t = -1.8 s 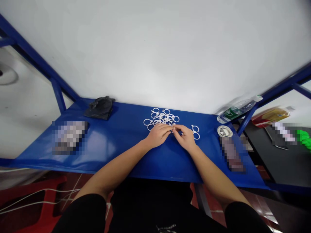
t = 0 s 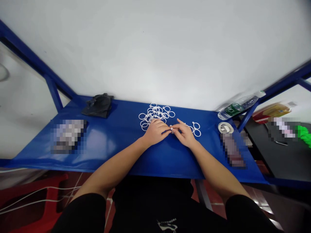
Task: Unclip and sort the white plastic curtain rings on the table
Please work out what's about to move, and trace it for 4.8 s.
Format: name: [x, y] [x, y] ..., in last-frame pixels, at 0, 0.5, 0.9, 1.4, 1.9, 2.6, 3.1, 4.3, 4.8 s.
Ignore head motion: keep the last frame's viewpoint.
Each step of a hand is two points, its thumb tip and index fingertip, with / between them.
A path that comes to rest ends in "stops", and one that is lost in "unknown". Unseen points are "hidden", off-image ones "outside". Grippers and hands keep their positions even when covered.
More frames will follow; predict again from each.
white plastic curtain ring: [172, 129] [171, 131] [182, 126] hidden hidden hidden hidden hidden hidden
white plastic curtain ring: hidden hidden [164, 121] [164, 124] [170, 126] [170, 129] [170, 129] [174, 132] [173, 133]
left hand: [171, 130]/[170, 130] [171, 129]/[170, 130] [161, 122]/[161, 118] [163, 126]/[163, 127] [169, 130]/[170, 131] [169, 130]/[170, 131] [170, 129]/[170, 130] [164, 126]/[164, 119] [167, 127]/[166, 120]
right hand: [173, 129]/[169, 128] [172, 129]/[169, 129] [182, 122]/[181, 120] [172, 130]/[170, 126] [175, 126]/[173, 123] [172, 130]/[169, 126] [172, 130]/[170, 130] [167, 137]/[167, 126] [167, 136]/[166, 130]

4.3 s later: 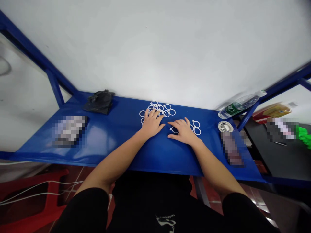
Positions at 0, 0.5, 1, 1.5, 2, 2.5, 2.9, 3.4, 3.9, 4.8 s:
white plastic curtain ring: hidden hidden [168, 107] [168, 107] [168, 107] [168, 107] [168, 107] [168, 107] [168, 107] [176, 127]
left hand: [165, 123]/[165, 116] [167, 125]/[167, 117] [168, 126]/[170, 122] [170, 128]/[171, 126] [170, 125]/[170, 125] [170, 126]/[170, 126] [170, 126]/[170, 128] [171, 128]/[170, 126] [170, 132]/[173, 125] [170, 125]/[171, 122]
right hand: [168, 135]/[168, 124] [167, 133]/[166, 128] [170, 128]/[168, 119] [172, 126]/[170, 124] [172, 126]/[170, 125] [173, 126]/[169, 126] [173, 126]/[170, 127] [175, 124]/[173, 123] [177, 110]/[171, 107] [178, 124]/[176, 124]

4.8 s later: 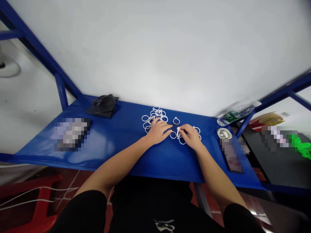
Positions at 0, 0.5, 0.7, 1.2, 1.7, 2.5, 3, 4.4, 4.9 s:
white plastic curtain ring: [178, 132] [176, 134] [175, 134] [175, 134] [176, 139] hidden hidden hidden hidden
white plastic curtain ring: [176, 121] [176, 121] [176, 121] [176, 121] [176, 121] [170, 130] [173, 135] hidden hidden
left hand: [172, 130]/[173, 127] [175, 132]/[174, 132] [174, 131]/[173, 132] [174, 130]/[172, 132] [173, 135]/[174, 134] [169, 123]/[173, 124] [173, 130]/[174, 131] [149, 120]/[154, 118] [161, 122]/[162, 121]
right hand: [180, 130]/[178, 129] [177, 132]/[174, 130] [176, 133]/[173, 131] [176, 131]/[173, 131] [176, 128]/[174, 124] [173, 137]/[168, 137] [174, 134]/[173, 132] [176, 135]/[176, 135] [176, 132]/[175, 126]

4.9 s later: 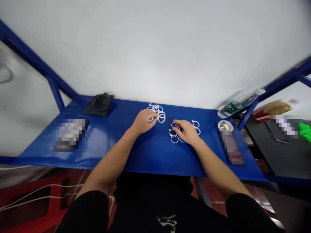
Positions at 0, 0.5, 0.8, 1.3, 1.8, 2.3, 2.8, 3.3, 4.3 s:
white plastic curtain ring: hidden hidden hidden hidden hidden hidden [151, 117] [168, 132] [171, 126]
left hand: [157, 118]/[159, 117] [170, 130]/[171, 130] [170, 129]/[170, 130] [170, 129]/[170, 131] [162, 122]/[162, 115] [150, 114]/[150, 115] [152, 114]/[152, 116] [169, 129]/[170, 130] [161, 120]/[161, 119]
right hand: [174, 128]/[172, 122] [172, 129]/[170, 128] [172, 130]/[169, 129] [172, 130]/[170, 127] [175, 129]/[174, 130] [172, 135]/[170, 133] [168, 136]/[167, 130] [170, 131]/[169, 129] [172, 128]/[172, 128]

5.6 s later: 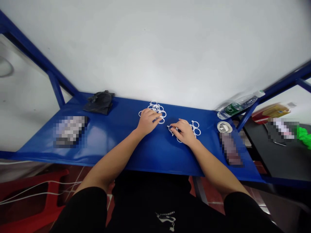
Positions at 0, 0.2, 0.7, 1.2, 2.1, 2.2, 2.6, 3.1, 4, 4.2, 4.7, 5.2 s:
white plastic curtain ring: [161, 120] [168, 131] [169, 132] [169, 132] hidden hidden hidden hidden hidden hidden hidden hidden
white plastic curtain ring: hidden hidden hidden [145, 125] [147, 125] [150, 126] [167, 130] [171, 129] [170, 130] [170, 130] [177, 126] hidden
white plastic curtain ring: hidden [142, 121] [142, 121] [142, 121] [142, 121] [142, 121] [142, 121] [142, 121] [142, 121] [142, 121] [143, 121] [155, 122]
left hand: [162, 117]/[162, 116] [169, 127]/[171, 126] [169, 129]/[171, 129] [169, 128]/[172, 129] [147, 123]/[152, 121] [148, 122]/[153, 122] [167, 126]/[171, 125] [170, 128]/[173, 127] [169, 127]/[171, 128] [169, 127]/[170, 129] [147, 117]/[140, 120] [155, 118]/[153, 120]
right hand: [171, 129]/[169, 126] [171, 130]/[169, 127] [170, 130]/[169, 130] [171, 128]/[171, 130] [181, 120]/[182, 124] [180, 120]/[181, 124] [171, 131]/[170, 129] [173, 128]/[172, 128] [172, 129]/[173, 132] [172, 129]/[172, 132] [179, 125]/[179, 127] [175, 126]/[176, 128]

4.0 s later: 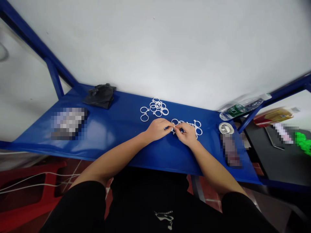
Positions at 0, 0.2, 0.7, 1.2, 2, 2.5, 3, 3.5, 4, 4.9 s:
white plastic curtain ring: [173, 129] [173, 129] [180, 125] hidden hidden hidden hidden hidden hidden hidden
white plastic curtain ring: [144, 118] [144, 118] [145, 118] [157, 119] [173, 128] [180, 124] hidden hidden hidden hidden
white plastic curtain ring: [144, 110] [144, 110] [144, 110] [144, 110] [144, 110] [144, 110] [145, 109] [170, 118] [174, 125] [182, 123]
left hand: [172, 125]/[174, 127] [171, 125]/[172, 128] [149, 114]/[142, 116] [158, 116]/[155, 118] [173, 127]/[172, 129] [159, 111]/[156, 112] [147, 109]/[148, 108] [171, 119]/[171, 118] [174, 126]/[175, 124] [162, 118]/[162, 111]
right hand: [175, 127]/[175, 131] [174, 127]/[175, 131] [181, 124]/[182, 126] [178, 125]/[178, 127] [174, 129]/[173, 129] [183, 123]/[181, 124] [185, 122]/[183, 125] [178, 124]/[177, 121] [176, 125]/[174, 124] [184, 122]/[183, 124]

